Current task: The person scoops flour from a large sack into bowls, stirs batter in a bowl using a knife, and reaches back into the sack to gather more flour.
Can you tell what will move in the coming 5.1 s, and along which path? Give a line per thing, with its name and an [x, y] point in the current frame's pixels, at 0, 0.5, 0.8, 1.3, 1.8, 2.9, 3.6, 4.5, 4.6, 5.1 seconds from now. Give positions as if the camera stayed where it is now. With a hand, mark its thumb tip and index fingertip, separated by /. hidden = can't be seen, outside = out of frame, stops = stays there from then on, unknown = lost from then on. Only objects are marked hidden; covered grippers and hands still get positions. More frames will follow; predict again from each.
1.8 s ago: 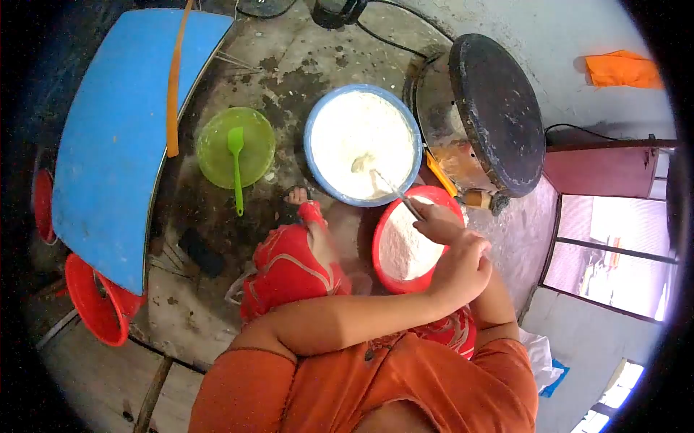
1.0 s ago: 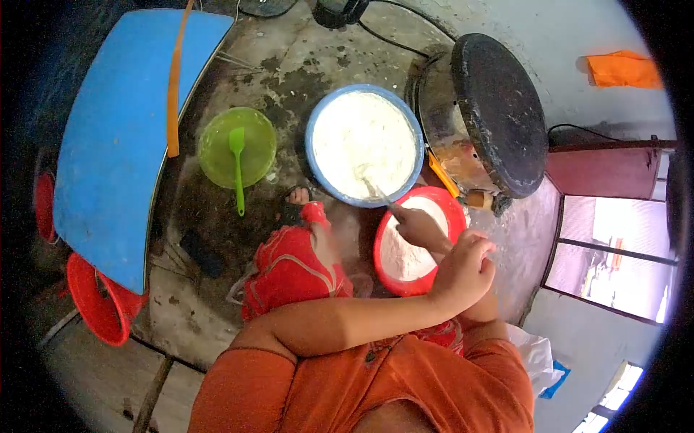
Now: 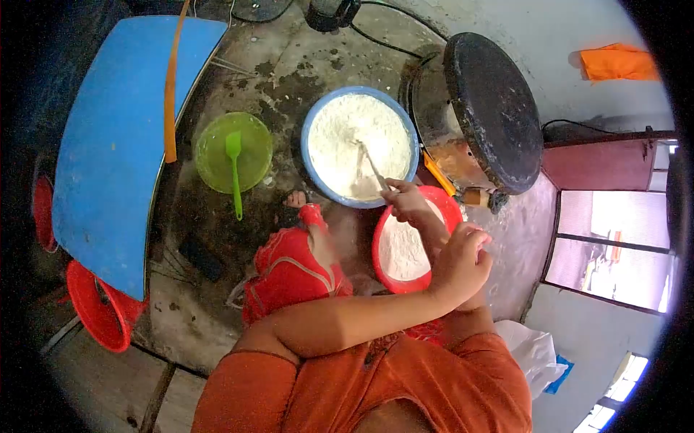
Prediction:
long-handled metal ladle: [372, 166] [363, 188] [386, 167] [368, 177] [363, 191] [392, 180] [404, 178] [406, 163] [401, 158] [381, 188]
left hand: [481, 251]/[485, 236] [481, 252]/[485, 238] [481, 254]/[484, 240] [480, 256]/[484, 243] [479, 257]/[483, 243] [482, 261]/[485, 249] [482, 271]/[488, 259] [474, 261]/[482, 247] [469, 244]/[473, 228] [390, 198]/[398, 208]
right hand: [383, 192]/[383, 185] [373, 215]/[372, 196] [402, 201]/[401, 189] [374, 196]/[380, 182] [378, 218]/[372, 200] [410, 215]/[407, 197] [430, 210]/[432, 214] [418, 176]/[420, 179] [419, 176]/[420, 179] [392, 234]/[394, 219]

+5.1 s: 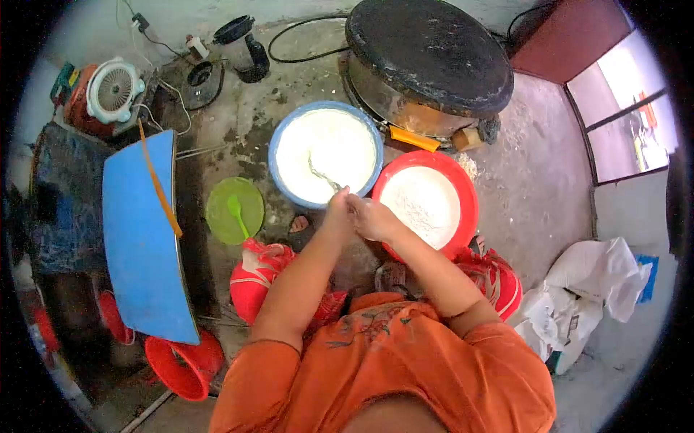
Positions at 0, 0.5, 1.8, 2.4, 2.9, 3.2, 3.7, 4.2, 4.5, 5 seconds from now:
long-handled metal ladle: [330, 182] [335, 188] [334, 160] [368, 170] [341, 153] [337, 173] [368, 168] [343, 157] [351, 182] [363, 154]
left hand: [346, 186]/[362, 190] [329, 214]/[323, 213] [328, 165]/[326, 176] [360, 195]/[355, 198] [336, 152]/[338, 158] [332, 184]/[327, 191] [359, 183]/[359, 189] [338, 156]/[338, 166] [343, 196]/[337, 201] [360, 161]/[360, 161]
right hand: [353, 216]/[353, 202] [424, 256]/[427, 238] [431, 269]/[435, 247] [431, 263]/[432, 245] [432, 265]/[435, 244] [429, 269]/[434, 249] [425, 265]/[430, 246] [427, 271]/[429, 251] [429, 271]/[432, 253] [427, 266]/[429, 247]

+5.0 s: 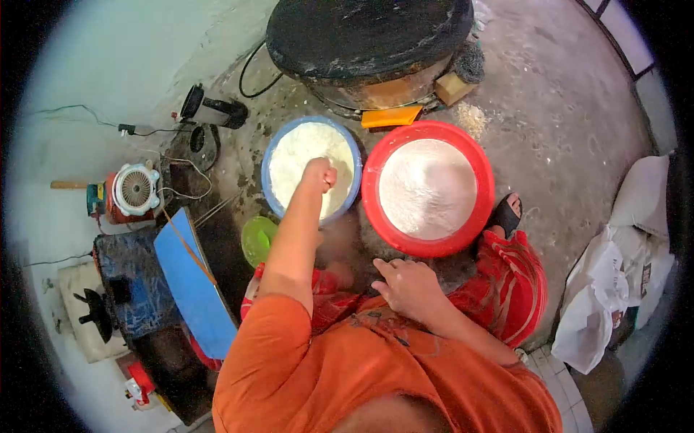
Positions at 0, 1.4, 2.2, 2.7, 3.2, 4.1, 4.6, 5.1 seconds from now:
long-handled metal ladle: [329, 165] [298, 191] [322, 167] [316, 206] [322, 166] [332, 171] [303, 207] [332, 171]
left hand: [330, 172]/[327, 173] [291, 201]/[293, 212] [320, 172]/[320, 179] [311, 225]/[310, 224] [324, 174]/[324, 178] [339, 199]/[333, 200] [297, 226]/[297, 232] [331, 184]/[329, 192]
right hand: [378, 286]/[381, 263] [372, 303]/[373, 278] [372, 296]/[374, 274] [375, 298]/[377, 275] [372, 297]/[374, 274] [372, 300]/[374, 277] stops

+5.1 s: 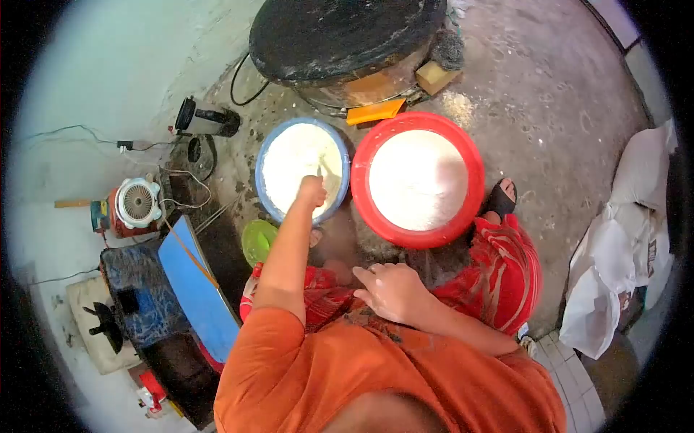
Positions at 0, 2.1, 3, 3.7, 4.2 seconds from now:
long-handled metal ladle: [320, 169] [312, 173] [316, 174] [273, 217] [275, 233]
left hand: [320, 182]/[319, 190] [313, 179]/[312, 184] [315, 182]/[316, 188] [276, 235]/[277, 237] [307, 262]/[305, 253]
right hand: [360, 292]/[361, 270] [360, 300]/[360, 278] [361, 299]/[360, 277] [347, 291]/[352, 274] [307, 233]/[308, 243]

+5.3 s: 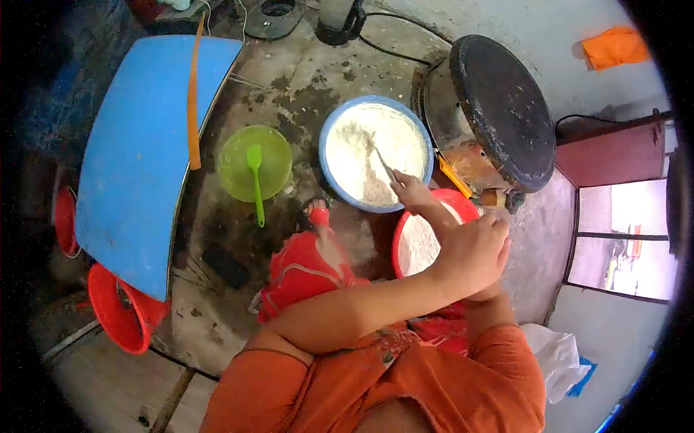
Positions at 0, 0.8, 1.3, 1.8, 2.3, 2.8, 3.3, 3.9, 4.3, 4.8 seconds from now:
long-handled metal ladle: [382, 161] [378, 168] [361, 165] [359, 184] [387, 166] [404, 161] [397, 143] [364, 147] [372, 180] [396, 152]
left hand: [504, 241]/[500, 227] [505, 256]/[496, 250] [503, 250]/[493, 246] [504, 257]/[495, 253] [507, 257]/[497, 252] [508, 259]/[500, 252] [506, 257]/[497, 250] [508, 261]/[502, 252] [507, 261]/[498, 257] [505, 255]/[497, 251]
right hand: [394, 184]/[392, 174] [394, 194]/[392, 181] [363, 179]/[365, 176] [372, 205]/[369, 193] [399, 188]/[392, 184] [409, 166]/[405, 171] [396, 148]/[395, 153] [369, 168]/[373, 159] [406, 204]/[392, 188] [426, 178]/[411, 161]

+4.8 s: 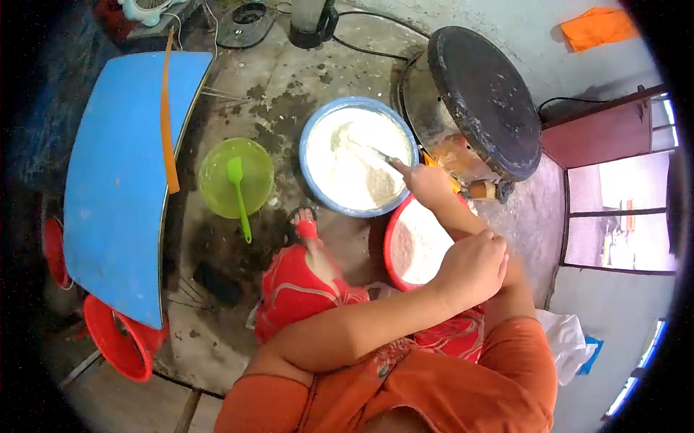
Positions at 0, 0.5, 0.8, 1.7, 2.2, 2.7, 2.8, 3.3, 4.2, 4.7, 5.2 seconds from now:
long-handled metal ladle: [380, 154] [403, 145] [412, 178] [393, 210] [382, 187] [363, 207] [377, 211] [411, 179] [362, 180] [358, 196] [389, 189]
left hand: [503, 254]/[494, 250] [503, 252]/[494, 249] [504, 261]/[494, 257] [502, 266]/[491, 263] [501, 267]/[489, 263] [499, 265]/[488, 261] [498, 264]/[487, 261] [499, 264]/[488, 262] [500, 268]/[489, 264] stops
right hand: [413, 178]/[396, 161] [424, 170]/[420, 158] [421, 204]/[417, 201] [399, 228]/[396, 234] [399, 214]/[399, 205] [381, 227]/[378, 226] [400, 231]/[397, 222] [448, 178]/[441, 170] [367, 192]/[364, 181] [376, 218]/[373, 201] [410, 219]/[403, 197]

